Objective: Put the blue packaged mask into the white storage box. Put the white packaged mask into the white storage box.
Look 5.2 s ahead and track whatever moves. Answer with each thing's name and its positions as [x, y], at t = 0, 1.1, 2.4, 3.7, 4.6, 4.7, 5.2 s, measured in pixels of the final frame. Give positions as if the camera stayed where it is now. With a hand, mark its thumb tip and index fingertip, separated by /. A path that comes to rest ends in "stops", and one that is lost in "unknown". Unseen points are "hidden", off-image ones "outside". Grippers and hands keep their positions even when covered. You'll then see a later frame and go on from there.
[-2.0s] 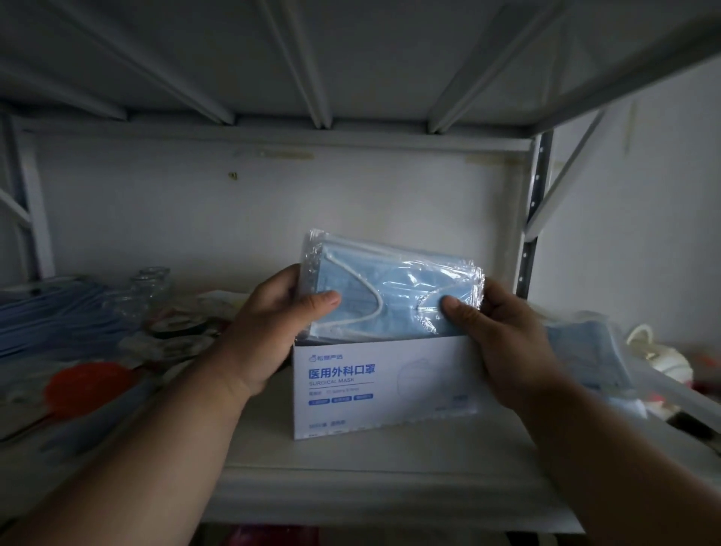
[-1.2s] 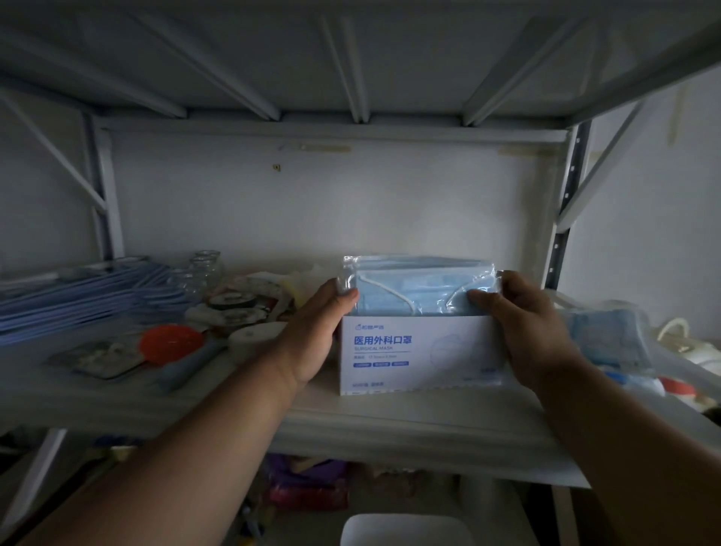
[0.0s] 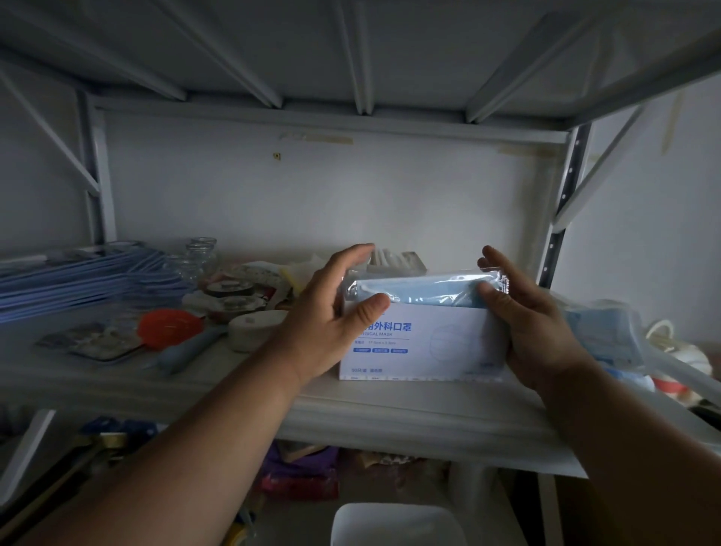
pale blue-white surgical mask box: [424, 341] [420, 339] [516, 284] [463, 274] [456, 302] [460, 302] [459, 289]
left hand: [385, 297]/[372, 252] [381, 295]/[381, 274] [521, 288]/[437, 210] [450, 277]/[447, 247] [434, 310]/[439, 273] [439, 314]/[444, 270] [527, 310]/[518, 280]
right hand: [484, 286]/[481, 255] [485, 281]/[460, 276] [618, 307]/[597, 259] [481, 268]/[477, 255] [479, 301]/[479, 273] [484, 299]/[486, 269] [553, 296]/[558, 271]

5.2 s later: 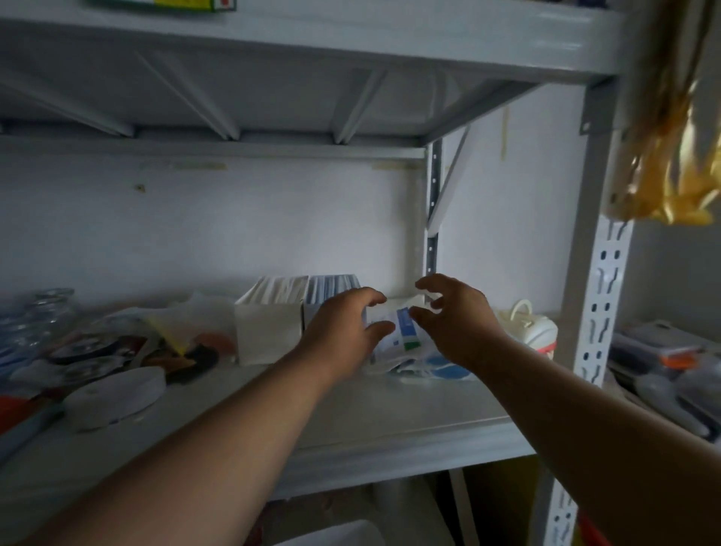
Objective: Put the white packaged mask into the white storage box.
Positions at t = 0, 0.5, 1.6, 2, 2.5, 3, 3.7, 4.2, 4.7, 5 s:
white mask packet with blue stripe: [402, 332] [418, 331] [395, 329] [393, 273] [299, 334] [297, 373] [310, 378] [256, 384] stops
white mask packet with blue stripe: [449, 342] [449, 342] [449, 342] [449, 342] [449, 342] [449, 342] [449, 342] [449, 342] [469, 341] [464, 348]
left hand: [391, 323]/[383, 295] [430, 354]/[417, 341] [388, 347]/[354, 340] [319, 324]/[312, 317] [201, 344]/[201, 334] [254, 390]/[225, 355] [263, 394]/[238, 374] [425, 363]/[399, 326] [493, 379]/[462, 343] [463, 397]/[465, 355]
right hand: [413, 306]/[416, 281] [429, 338]/[438, 315] [394, 343]/[394, 341] [352, 340]/[348, 325] [369, 331]/[368, 329] [334, 372]/[343, 371] [339, 371]/[352, 361] [453, 329]/[451, 312] [493, 352]/[491, 330] [491, 351]/[492, 326]

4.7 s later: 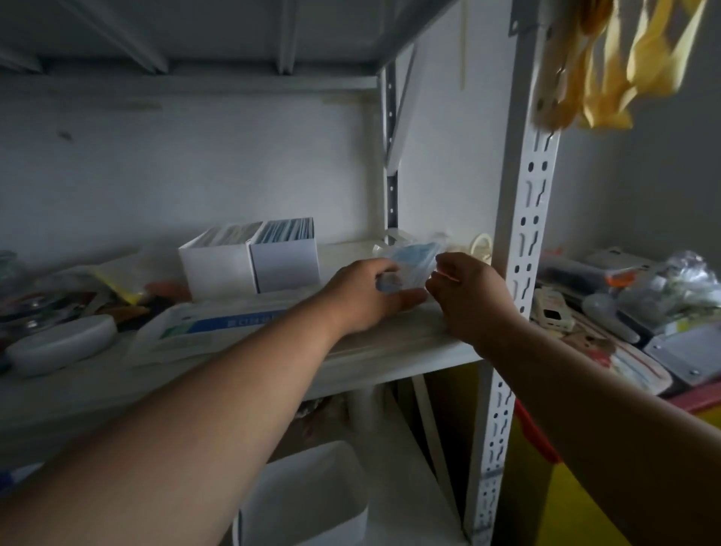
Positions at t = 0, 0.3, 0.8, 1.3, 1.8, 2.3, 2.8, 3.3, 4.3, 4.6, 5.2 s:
white mask packet with blue stripe: [410, 266] [406, 274] [373, 236] [254, 225] [164, 252] [195, 319] [210, 322] [210, 320] [223, 308] stops
white mask packet with blue stripe: hidden hidden [391, 280] [391, 280] [391, 280] [391, 280] [391, 280] [391, 280] [391, 280] [405, 270] [382, 221]
left hand: [430, 297]/[408, 271] [407, 318]/[411, 281] [364, 242]/[366, 248] [223, 207]/[239, 232] [158, 270]/[97, 211] [194, 312]/[193, 295] [203, 318]/[198, 290] [204, 318]/[198, 285] [398, 264]/[385, 236] [413, 293]/[406, 280] [371, 243]/[373, 248]
right hand: [434, 275]/[434, 256] [434, 275]/[436, 253] [412, 262]/[430, 233] [346, 228]/[388, 190] [281, 240]/[305, 202] [275, 295]/[292, 297] [286, 292]/[303, 291] [291, 291]/[312, 281] [398, 254]/[414, 249] [411, 268]/[436, 259] [412, 196]/[404, 213]

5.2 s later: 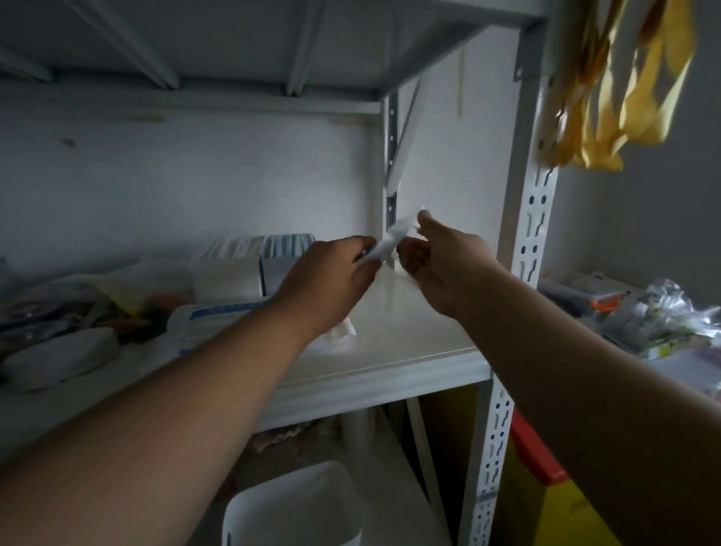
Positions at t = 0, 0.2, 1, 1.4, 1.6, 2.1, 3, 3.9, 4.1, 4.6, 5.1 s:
white mask packet with blue stripe: [225, 323] [225, 323] [225, 323] [225, 323] [225, 323] [225, 323] [260, 320] [271, 324] stops
white mask packet with blue stripe: [389, 241] [350, 216] [251, 298] [250, 304] [248, 303] [254, 303] [266, 293] [266, 295] stops
left hand: [378, 261]/[379, 266] [315, 215]/[317, 223] [195, 302]/[184, 280] [207, 313]/[185, 307] [213, 317]/[190, 300] [230, 362]/[204, 300] [233, 342]/[203, 277] [209, 245]/[220, 257] [212, 251]/[221, 254] [203, 265]/[212, 264] [210, 272]/[224, 300]
right hand: [417, 217]/[409, 233] [389, 202]/[386, 225] [320, 286]/[329, 274] [304, 286]/[331, 262] [309, 287]/[316, 271] [313, 291]/[311, 303] [331, 266]/[332, 267] [318, 253]/[311, 242] [317, 251]/[309, 240] [337, 257]/[333, 256] [315, 306]/[328, 297]

